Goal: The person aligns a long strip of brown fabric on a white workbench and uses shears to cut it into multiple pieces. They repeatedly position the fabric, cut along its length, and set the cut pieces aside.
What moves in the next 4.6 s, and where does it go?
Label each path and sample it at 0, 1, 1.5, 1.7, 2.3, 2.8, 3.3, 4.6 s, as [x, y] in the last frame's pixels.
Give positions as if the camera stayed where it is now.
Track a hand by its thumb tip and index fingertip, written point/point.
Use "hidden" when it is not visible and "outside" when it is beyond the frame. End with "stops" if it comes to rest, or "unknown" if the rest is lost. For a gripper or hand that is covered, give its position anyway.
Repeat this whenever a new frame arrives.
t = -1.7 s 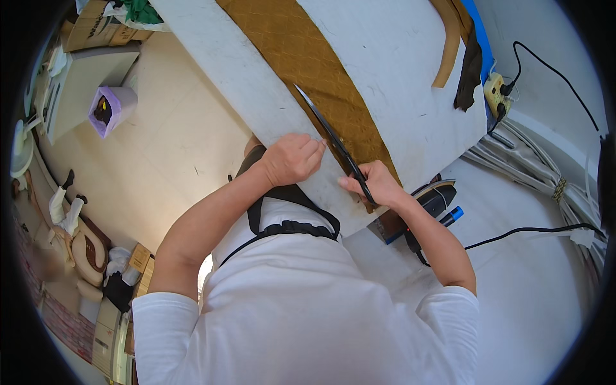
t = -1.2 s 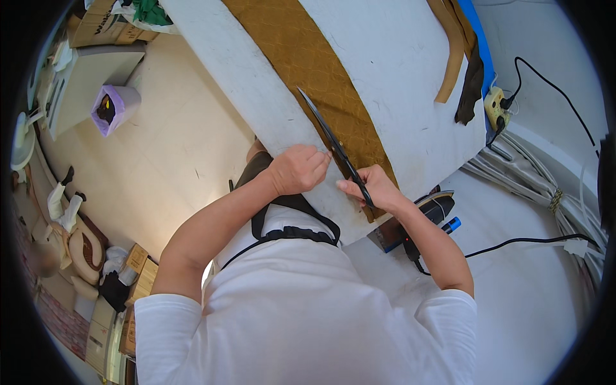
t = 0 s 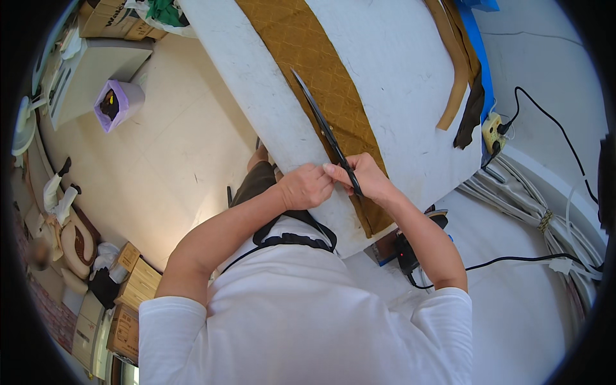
black tailor's shears: [332, 141] [327, 121] [321, 110] [313, 97] [311, 96] [304, 82] [298, 71] [281, 44]
wide brown patterned fabric strip: [310, 67] [295, 34] [288, 26] [286, 22] [274, 11] [272, 4] [271, 2] outside
left hand: [326, 187]/[325, 186] [328, 191]/[331, 185] [328, 192]/[336, 181] [327, 190]/[338, 177] [272, 89]/[281, 69] [272, 91]/[281, 71] [274, 93]/[282, 73] [276, 99]/[273, 95]
right hand: [324, 168]/[342, 184] [318, 150]/[340, 166] [313, 140]/[338, 155] [304, 128]/[329, 146] [304, 129]/[329, 145] [296, 114]/[320, 130] [289, 101]/[313, 118] [270, 69]/[296, 88]

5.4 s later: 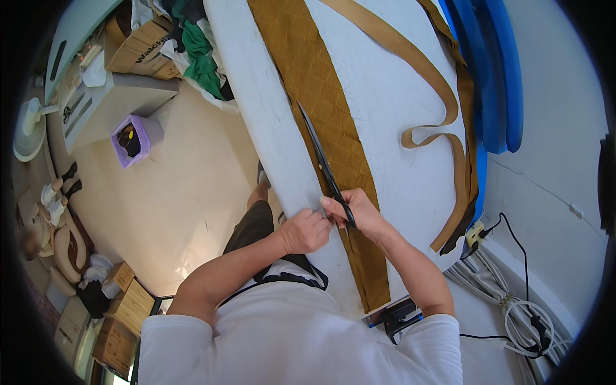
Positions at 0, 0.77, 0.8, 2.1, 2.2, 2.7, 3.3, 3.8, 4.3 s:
black tailor's shears: [329, 175] [322, 157] [322, 157] [307, 122] [305, 122] [306, 119] [298, 105] [295, 95] [290, 82]
wide brown patterned fabric strip: [331, 135] [329, 129] [329, 129] [328, 123] [328, 123] [326, 117] [324, 115] [324, 111] [320, 103]
left hand: [324, 231]/[326, 227] [328, 230]/[326, 230] [327, 230]/[326, 230] [326, 230]/[331, 225] [313, 214]/[319, 208] [281, 129]/[291, 107] [284, 134]/[290, 111] [284, 134]/[287, 117] [283, 137]/[282, 130]
right hand: [320, 198]/[336, 216] [312, 180]/[324, 199] [312, 180]/[324, 198] [294, 140]/[312, 161] [293, 139]/[312, 161] [295, 142]/[318, 163] [286, 128]/[306, 152] [283, 117]/[302, 140] [277, 101]/[290, 127]

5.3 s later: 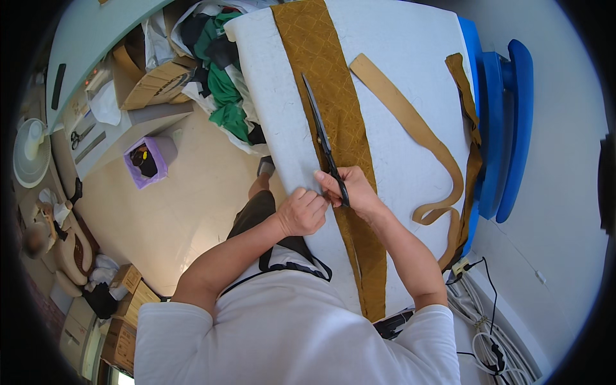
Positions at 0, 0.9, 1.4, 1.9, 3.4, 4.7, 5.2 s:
black tailor's shears: [327, 150] [322, 130] [320, 123] [316, 110] [300, 68] [352, 290] [348, 284]
wide brown patterned fabric strip: [354, 188] [355, 202] [356, 198] [355, 189] [345, 170] [331, 172] [331, 172]
thin brown fabric offcut: hidden hidden hidden hidden hidden [336, 226] [278, 179]
left hand: [322, 212]/[325, 202] [321, 212]/[330, 196] [321, 211]/[330, 196] [321, 212]/[331, 196] [321, 211]/[330, 196] [331, 238]/[344, 234] [282, 195]/[283, 190]
right hand: [317, 173]/[332, 193] [309, 149]/[325, 171] [307, 140]/[323, 163] [301, 126]/[317, 150] [282, 81]/[299, 108] [331, 301]/[324, 303] [328, 294]/[320, 300]

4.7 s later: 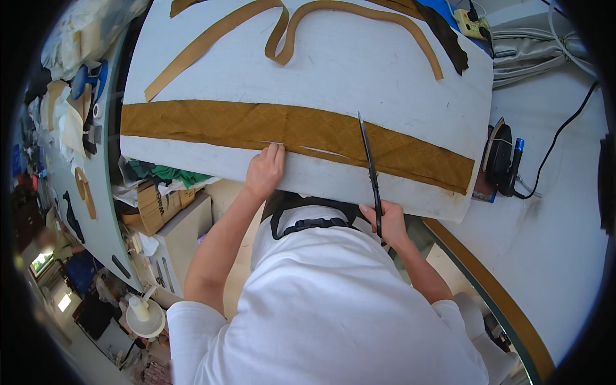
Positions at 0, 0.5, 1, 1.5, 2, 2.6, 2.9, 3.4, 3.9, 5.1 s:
black tailor's shears: [372, 175] [347, 176] [313, 170] [319, 171] [321, 179] [327, 189] [377, 208] [476, 112] stops
thin brown fabric offcut: [279, 147] [209, 171] [93, 174] [166, 148] [168, 153] stops
left hand: [280, 159]/[281, 145] [202, 178]/[199, 175] [86, 182]/[85, 180] [189, 146]/[190, 133] [197, 139]/[201, 132] [210, 143]/[214, 133] [296, 166]/[299, 160] [278, 148]/[274, 132] [267, 137]/[252, 121] [258, 133]/[238, 121]
right hand: [361, 207]/[366, 216] [338, 205]/[347, 217] [313, 202]/[326, 214] [315, 202]/[327, 217] [316, 204]/[325, 221] [315, 214]/[324, 233] [356, 222]/[358, 239] [467, 133]/[469, 139] [457, 165]/[463, 171] [462, 165]/[469, 165]

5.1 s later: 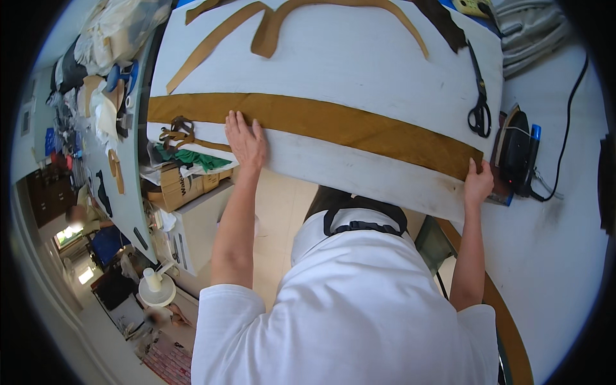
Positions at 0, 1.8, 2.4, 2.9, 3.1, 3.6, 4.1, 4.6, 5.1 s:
black tailor's shears: [479, 90] [523, 172] [521, 179] [522, 174] [521, 172] [518, 174] [517, 174] [516, 173] [512, 172]
wide brown patterned fabric strip: [308, 117] [353, 129] stops
left hand: [254, 121]/[238, 111] [468, 187]/[468, 177] stops
right hand: [472, 159]/[482, 160] [526, 194]/[545, 204] [531, 196]/[548, 206] [529, 194]/[550, 196] [528, 193]/[550, 194] [526, 196]/[548, 196] [525, 200]/[544, 200] [525, 198]/[544, 199] [522, 197]/[539, 198]

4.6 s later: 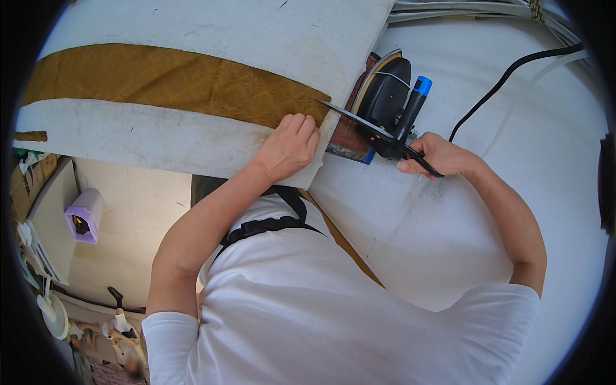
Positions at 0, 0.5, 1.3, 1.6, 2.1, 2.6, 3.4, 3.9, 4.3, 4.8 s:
black tailor's shears: [385, 135] [377, 132] [378, 131] [377, 130] [371, 127] [362, 123] [350, 117] [344, 112] stops
left hand: [310, 141]/[311, 131] [310, 140]/[312, 130] [300, 136]/[303, 113] [300, 137]/[305, 114] [301, 136]/[304, 116] [302, 137]/[304, 117] [303, 138]/[304, 117] [270, 125]/[267, 101] stops
right hand: [396, 167]/[425, 170] [391, 165]/[416, 168] [393, 163]/[416, 167] [391, 163]/[417, 165] [387, 160]/[418, 160] [380, 158]/[402, 160] [369, 154]/[396, 154] [364, 148]/[390, 148] stops

